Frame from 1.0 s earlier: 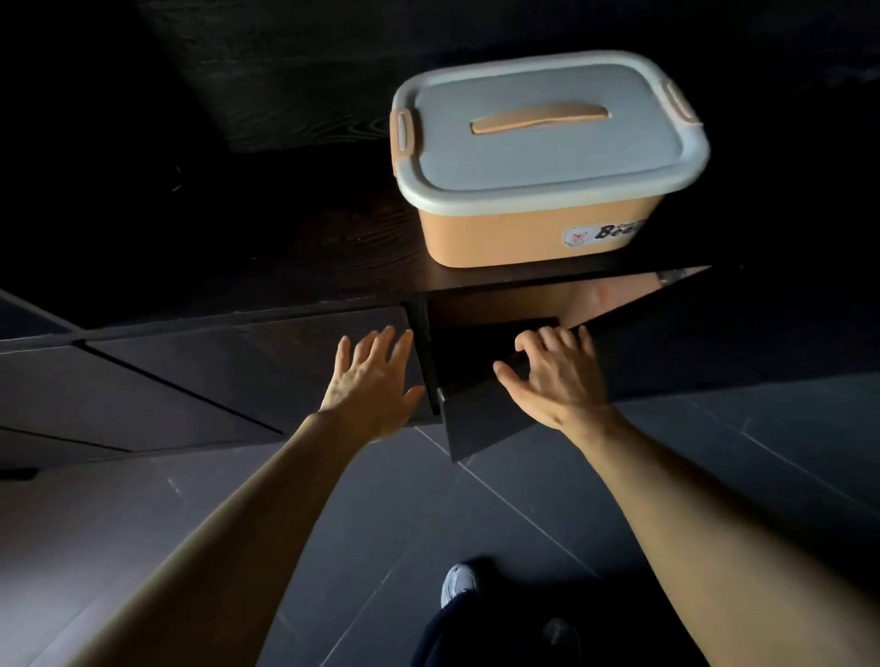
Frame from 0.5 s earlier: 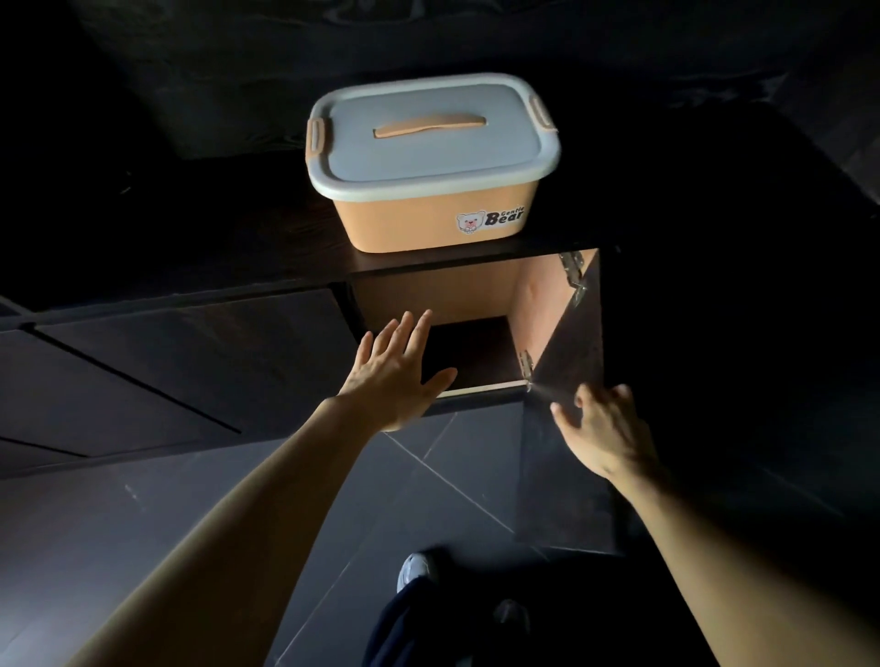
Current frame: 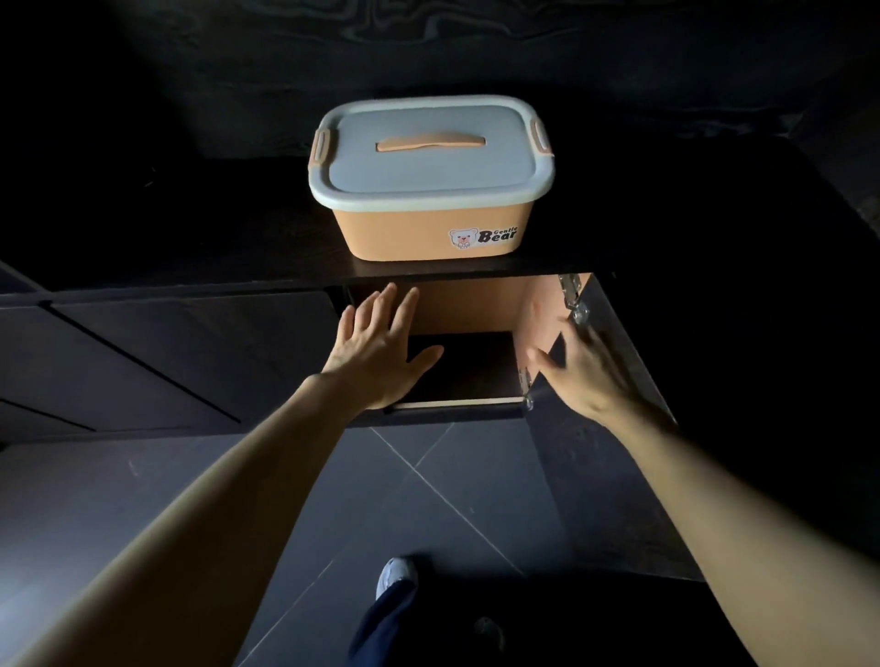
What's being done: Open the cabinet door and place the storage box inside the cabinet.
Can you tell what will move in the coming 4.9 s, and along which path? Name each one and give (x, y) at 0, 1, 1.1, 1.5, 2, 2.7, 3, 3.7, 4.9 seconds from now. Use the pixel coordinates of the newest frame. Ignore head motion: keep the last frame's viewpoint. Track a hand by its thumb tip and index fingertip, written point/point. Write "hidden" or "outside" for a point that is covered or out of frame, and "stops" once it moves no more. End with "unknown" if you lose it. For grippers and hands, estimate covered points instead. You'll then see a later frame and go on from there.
orange storage box with white lid: (432, 173) (434, 172) (433, 176) (430, 198) (418, 328) (454, 405) (456, 405) (458, 401) (457, 379)
left hand: (438, 341)/(412, 279) (398, 155)/(383, 141) (396, 159)/(381, 144) (385, 177)/(359, 166) (359, 323)/(328, 284) (417, 403)/(395, 378) (426, 402)/(410, 386) (435, 400)/(422, 387) (445, 407)/(441, 372)
right hand: (531, 345)/(556, 315) (478, 140)/(526, 122) (478, 143)/(527, 125) (480, 162)/(534, 137) (477, 312)/(534, 268) (493, 388)/(524, 363) (485, 395)/(512, 374) (483, 393)/(502, 374) (457, 406)/(461, 374)

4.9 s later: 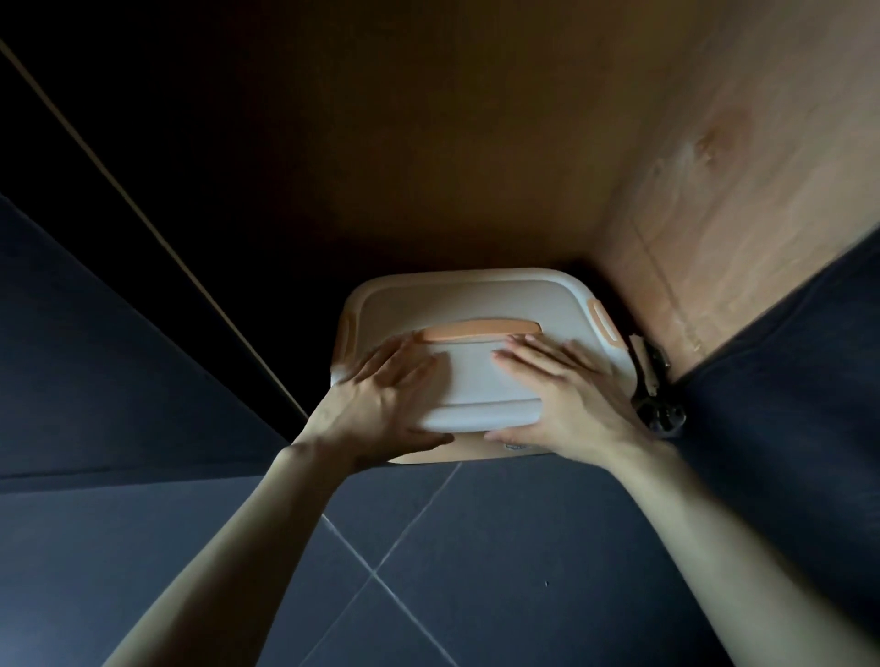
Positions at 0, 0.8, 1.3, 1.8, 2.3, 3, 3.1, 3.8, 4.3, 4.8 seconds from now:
orange storage box with white lid: (481, 359) (476, 323) (477, 326) (470, 310) (470, 310) (470, 310) (470, 310) (470, 310) (470, 310) hidden
dark wooden cabinet door: (791, 433) (791, 433) (791, 433) (791, 433) (791, 433) (791, 433) outside (736, 291) outside hidden
left hand: (451, 435)/(438, 341) (436, 394)/(434, 322) (453, 407)/(442, 340) (426, 396)/(399, 339) unknown
right hand: (485, 433)/(491, 345) (481, 398)/(489, 319) (493, 386)/(502, 319) (542, 374)/(558, 339) unknown

